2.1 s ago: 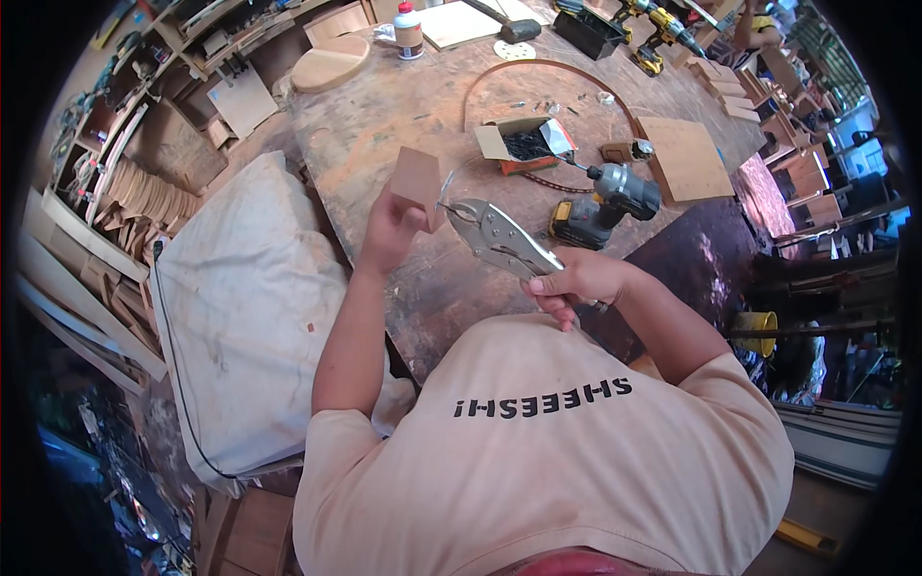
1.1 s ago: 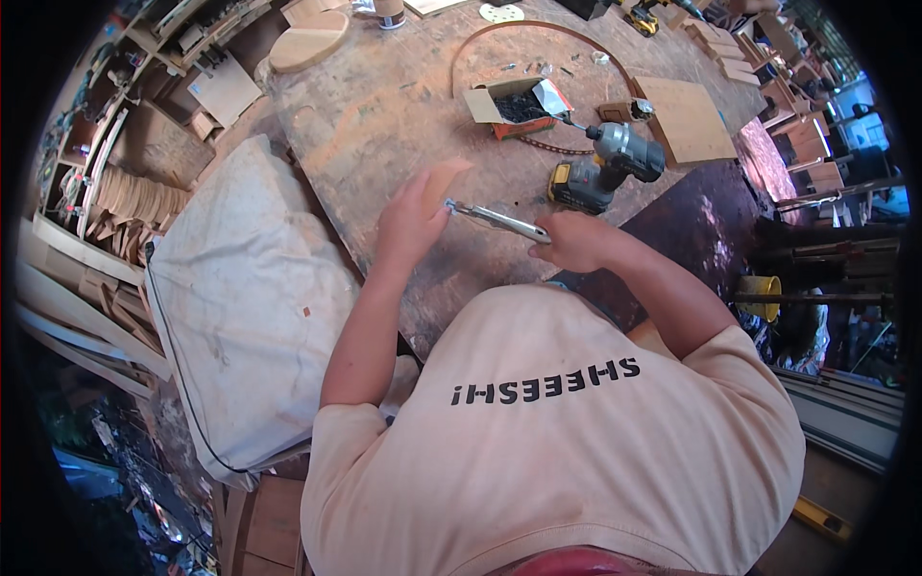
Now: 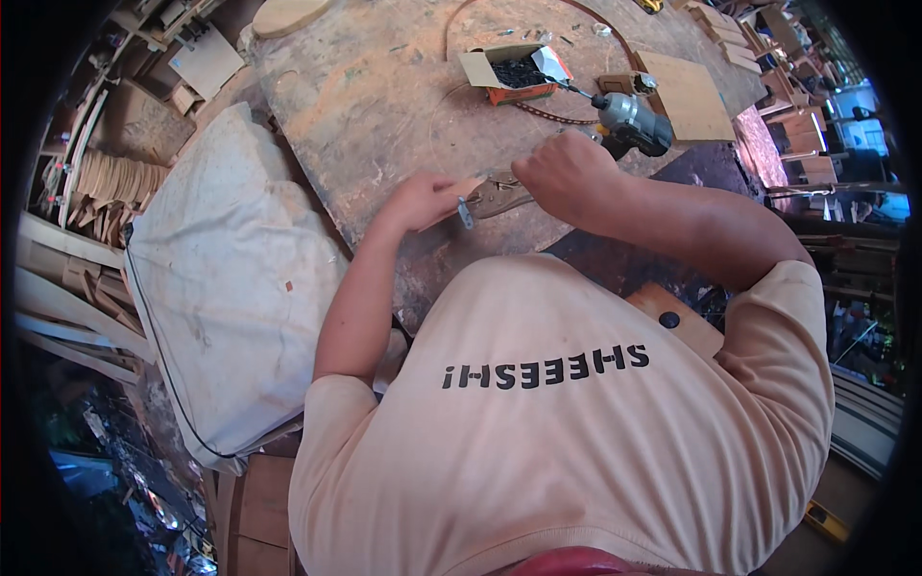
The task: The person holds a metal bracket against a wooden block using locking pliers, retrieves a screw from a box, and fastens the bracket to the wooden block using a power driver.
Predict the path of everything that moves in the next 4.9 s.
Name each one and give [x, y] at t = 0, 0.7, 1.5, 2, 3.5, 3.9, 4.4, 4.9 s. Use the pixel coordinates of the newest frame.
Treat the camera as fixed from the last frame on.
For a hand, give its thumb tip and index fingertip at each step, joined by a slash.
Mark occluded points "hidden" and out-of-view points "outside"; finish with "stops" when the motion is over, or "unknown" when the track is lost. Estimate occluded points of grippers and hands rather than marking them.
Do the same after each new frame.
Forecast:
wooden block with angled end: [452, 199] [457, 212] [444, 191] [442, 181] [432, 225] [420, 234] [445, 254] [431, 229]
small flat metal bracket: [465, 215] [458, 222] [466, 207] [460, 201] [444, 236] [435, 243] [463, 263] [449, 239]
silver locking pliers: [504, 193] [466, 173] [479, 168] [483, 166] [477, 179] stops
left hand: [453, 199]/[455, 185] [450, 201]/[457, 206] [453, 190]/[459, 192] [444, 181]/[447, 169] [429, 231]/[426, 203] [420, 242]/[409, 214] [446, 263]/[428, 240] [432, 242]/[416, 220]
right hand: [543, 178]/[547, 175] [489, 133]/[487, 125] [522, 135]/[516, 125] [530, 140]/[525, 127] [562, 160]/[553, 146] [531, 67]/[524, 65] [505, 64]/[504, 65] [544, 47]/[543, 47]

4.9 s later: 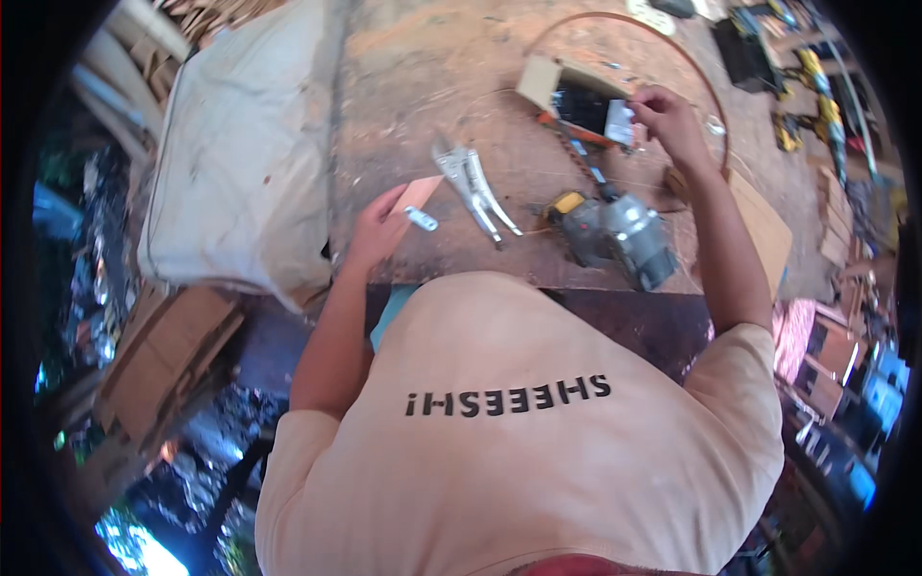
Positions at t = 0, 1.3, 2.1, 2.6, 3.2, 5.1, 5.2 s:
wooden block with angled end: [412, 200] [408, 207] [400, 213] stops
small flat metal bracket: [421, 219] [416, 223] [406, 229] stops
right hand: [631, 102]/[632, 101] [590, 108]/[587, 102] [588, 94]/[587, 100] [580, 106]/[577, 98] [586, 103]/[585, 101] [562, 109]/[563, 107] [566, 104]/[567, 104]

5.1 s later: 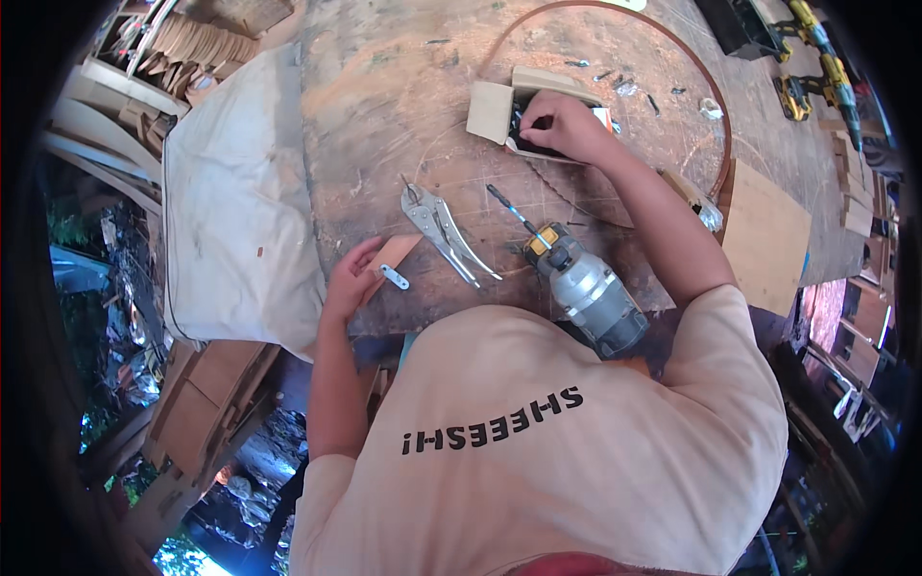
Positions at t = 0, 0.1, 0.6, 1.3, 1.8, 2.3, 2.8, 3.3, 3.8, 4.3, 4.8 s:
right hand: [527, 129]/[528, 127] [530, 123]/[531, 122] [548, 115]/[542, 116] [568, 97]/[570, 96] [550, 155]/[546, 148] [538, 149]/[538, 145] [544, 149]/[545, 148] [552, 125]/[555, 121] [603, 120]/[609, 119] [582, 121]/[576, 108] [584, 120]/[580, 123]

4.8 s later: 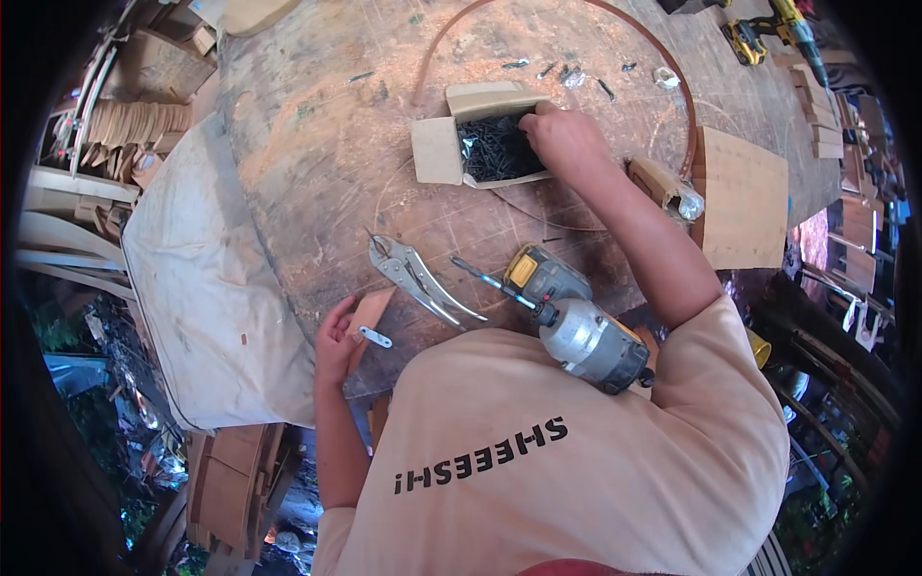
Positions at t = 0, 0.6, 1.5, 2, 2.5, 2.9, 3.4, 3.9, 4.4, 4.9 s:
small black screw: hidden hidden hidden hidden hidden [480, 135] [579, 164] [456, 417] [404, 235] [406, 200]
right hand: [537, 126]/[534, 128] [549, 118]/[545, 121] [492, 136]/[492, 130] [513, 153]/[513, 149] [489, 139]/[486, 133] [493, 143]/[492, 138] [594, 151]/[579, 131] [467, 413]/[456, 400] [403, 241]/[404, 228] [402, 216]/[405, 193]

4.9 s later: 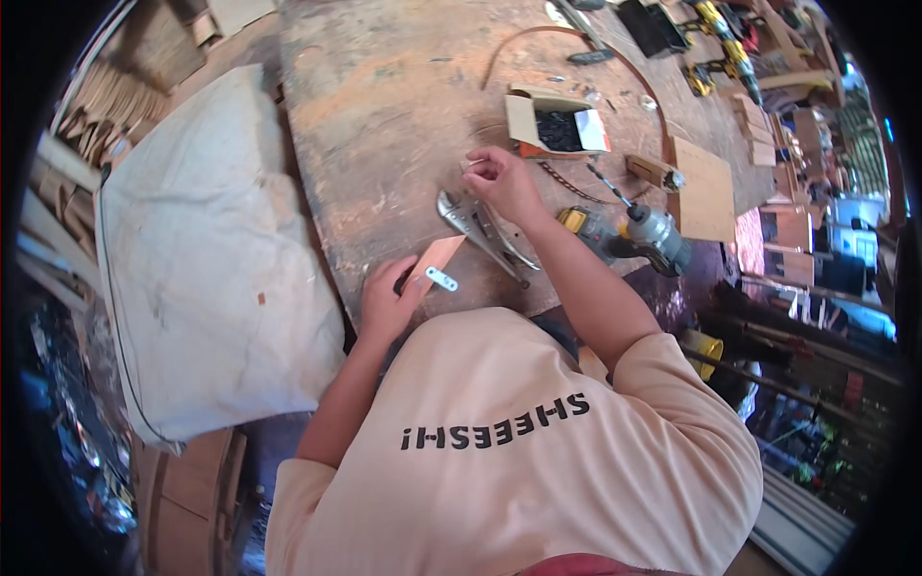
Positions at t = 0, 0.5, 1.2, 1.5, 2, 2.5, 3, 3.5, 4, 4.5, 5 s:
grey and yellow cordless impact driver: [635, 238] [635, 238] [635, 238] [635, 238] [635, 238] [635, 238] [635, 238] [635, 238] [635, 238] [632, 235] [605, 319]
small black screw: [473, 163] [541, 248] [713, 243] [684, 203] [600, 140] [599, 137] [597, 138] [604, 139] [656, 134] [564, 207] [473, 280]
left hand: [420, 276]/[414, 256] [491, 156]/[490, 147] [537, 137]/[535, 127] [537, 127]/[534, 124] [588, 119]/[586, 125] [589, 119]/[585, 116] [592, 119]/[586, 108] [565, 106]/[562, 94] [648, 139]/[649, 128] [455, 234]/[453, 227] [456, 265]/[459, 261]
right hand: [469, 176]/[470, 159] [546, 258]/[549, 225] [715, 254]/[719, 230] [691, 213]/[685, 190] [609, 143]/[604, 133] [607, 138]/[601, 128] [604, 140]/[598, 128] [615, 138]/[604, 125] [667, 137]/[664, 125] [609, 253]/[607, 222] [596, 326]/[581, 292]

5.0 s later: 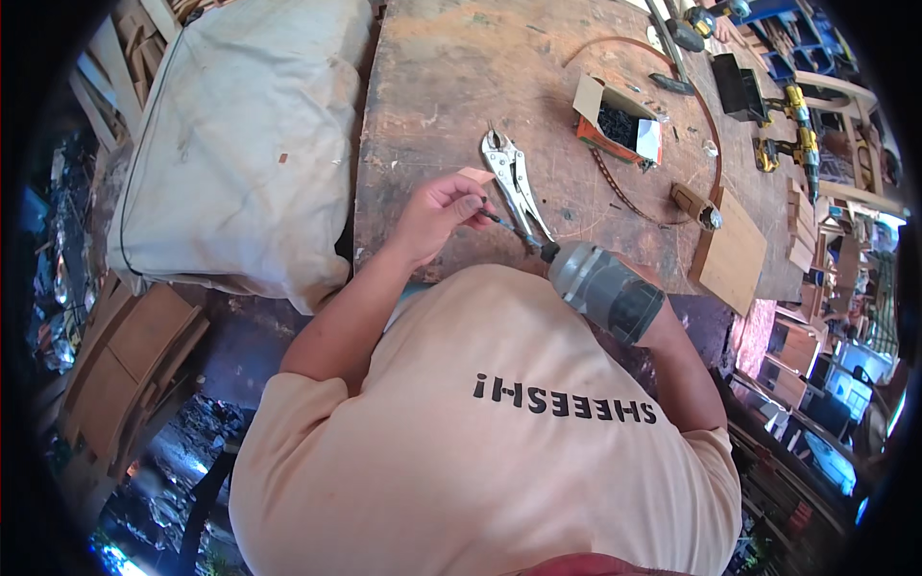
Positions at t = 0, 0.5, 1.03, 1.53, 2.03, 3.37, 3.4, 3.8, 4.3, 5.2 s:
grey and yellow cordless impact driver: [604, 289] [575, 291] [526, 256] [505, 245] [509, 239] [513, 225] [513, 225] [508, 228] [512, 229] [503, 229]
small black screw: [486, 215] [473, 210] [461, 211] [461, 202] stops
left hand: [475, 193]/[480, 193] [468, 202]/[473, 202] [454, 211]/[458, 200] [454, 238]/[466, 197] [456, 239]/[465, 198] [436, 218]/[439, 192] [436, 218]/[439, 192] [434, 216]/[440, 193] [432, 213]/[439, 189] [432, 205]/[438, 185]
right hand: [590, 306]/[588, 264] [568, 317]/[569, 288] [540, 298]/[536, 241] [519, 285]/[523, 233] [520, 284]/[520, 230] [520, 262]/[525, 224] [519, 261]/[526, 225] [516, 249]/[529, 229] stops

